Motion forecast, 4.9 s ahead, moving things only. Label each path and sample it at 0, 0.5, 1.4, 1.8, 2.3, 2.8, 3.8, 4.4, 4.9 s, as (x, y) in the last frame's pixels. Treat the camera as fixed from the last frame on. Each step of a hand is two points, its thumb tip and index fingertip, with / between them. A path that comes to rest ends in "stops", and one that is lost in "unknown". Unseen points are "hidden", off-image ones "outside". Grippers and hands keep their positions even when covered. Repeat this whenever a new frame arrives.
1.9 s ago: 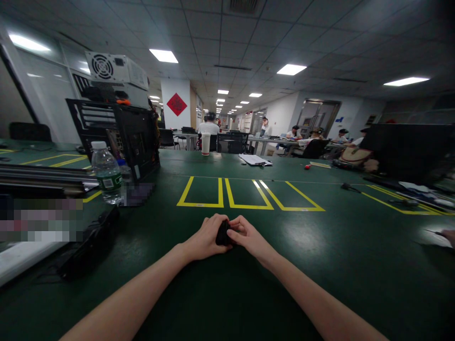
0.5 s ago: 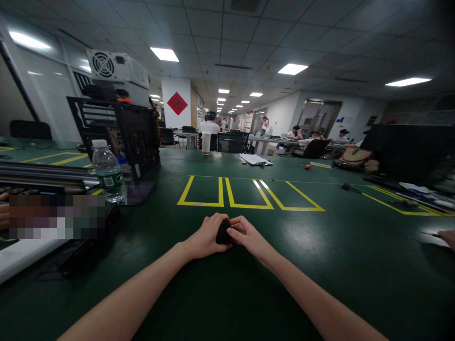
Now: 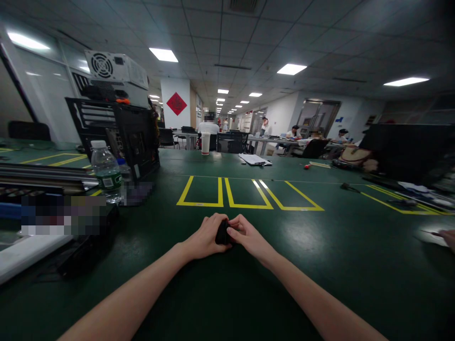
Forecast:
right hand: (230, 229)/(229, 227) (230, 233)/(229, 227) (229, 232)/(228, 226) (230, 231)/(229, 227) (229, 243)/(230, 227) (230, 238)/(230, 226) (232, 240)/(232, 225) (228, 233)/(227, 226) (228, 227)/(227, 228)

